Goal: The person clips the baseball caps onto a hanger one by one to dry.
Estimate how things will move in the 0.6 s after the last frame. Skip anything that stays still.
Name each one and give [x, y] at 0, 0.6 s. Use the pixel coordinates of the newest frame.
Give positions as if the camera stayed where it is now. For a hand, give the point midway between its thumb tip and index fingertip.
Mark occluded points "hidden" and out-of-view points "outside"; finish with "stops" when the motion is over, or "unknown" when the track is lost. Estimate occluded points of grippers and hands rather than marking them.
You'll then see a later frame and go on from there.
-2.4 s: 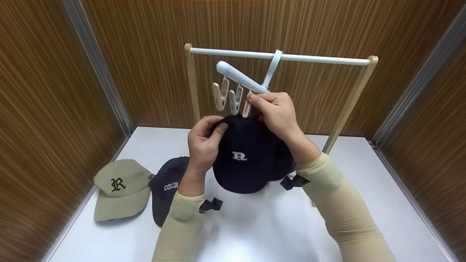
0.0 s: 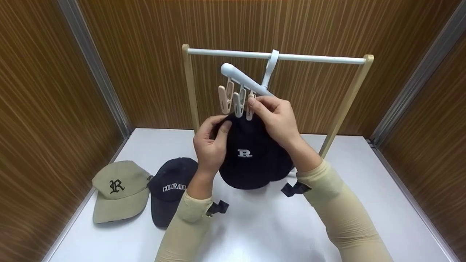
right hand: [253, 103] [256, 116]

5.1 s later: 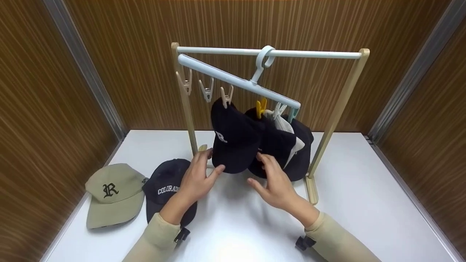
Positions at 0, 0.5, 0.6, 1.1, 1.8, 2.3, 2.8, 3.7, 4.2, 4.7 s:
navy COLORADO cap: [165, 191] [165, 191] [165, 191] [165, 191] [165, 191] [165, 191] [165, 191] [173, 193] stops
left hand: [222, 156] [219, 157] [218, 156] [206, 153] [186, 147] [173, 148] [168, 150] [168, 157] [172, 161] [172, 162]
right hand: [257, 164] [246, 169] [244, 169] [235, 168] [225, 170] [218, 165] [207, 165] [193, 170] stops

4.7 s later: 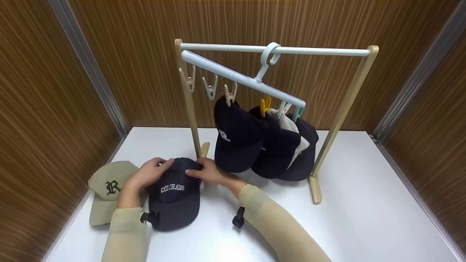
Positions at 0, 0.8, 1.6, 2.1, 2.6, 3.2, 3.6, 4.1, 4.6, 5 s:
navy COLORADO cap: [174, 193] [175, 194] [172, 192] [172, 194] [172, 190] [173, 187] [175, 186] [178, 184] [182, 183] [184, 182]
left hand: [175, 160] [173, 161] [169, 161] [167, 162] [165, 159] [164, 155] [165, 153] [166, 153] [170, 152] [172, 151]
right hand: [194, 169] [194, 170] [191, 168] [189, 167] [188, 165] [188, 162] [189, 160] [191, 159] [194, 157] [197, 156]

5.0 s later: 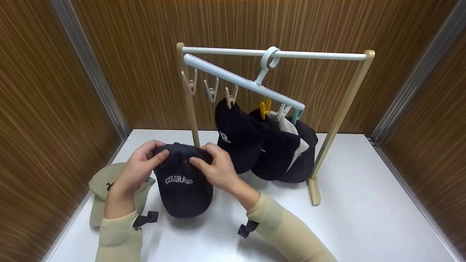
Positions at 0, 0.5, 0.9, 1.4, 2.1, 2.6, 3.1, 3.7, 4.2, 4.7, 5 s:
navy COLORADO cap: [183, 180] [187, 178] [191, 175] [197, 172] [204, 169] [211, 168] [217, 167] stops
left hand: [173, 150] [178, 147] [182, 145] [188, 140] [195, 136] [201, 135] [207, 134] [210, 134] [209, 135] stops
right hand: [197, 157] [201, 154] [206, 151] [211, 148] [218, 145] [224, 143] [230, 142] [235, 139] [230, 130] [227, 114] [222, 102]

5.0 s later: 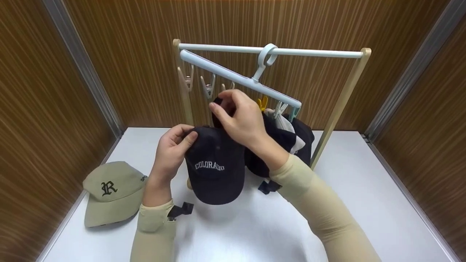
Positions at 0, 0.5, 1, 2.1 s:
right hand: [219, 99] [214, 90] [214, 90] [214, 86]

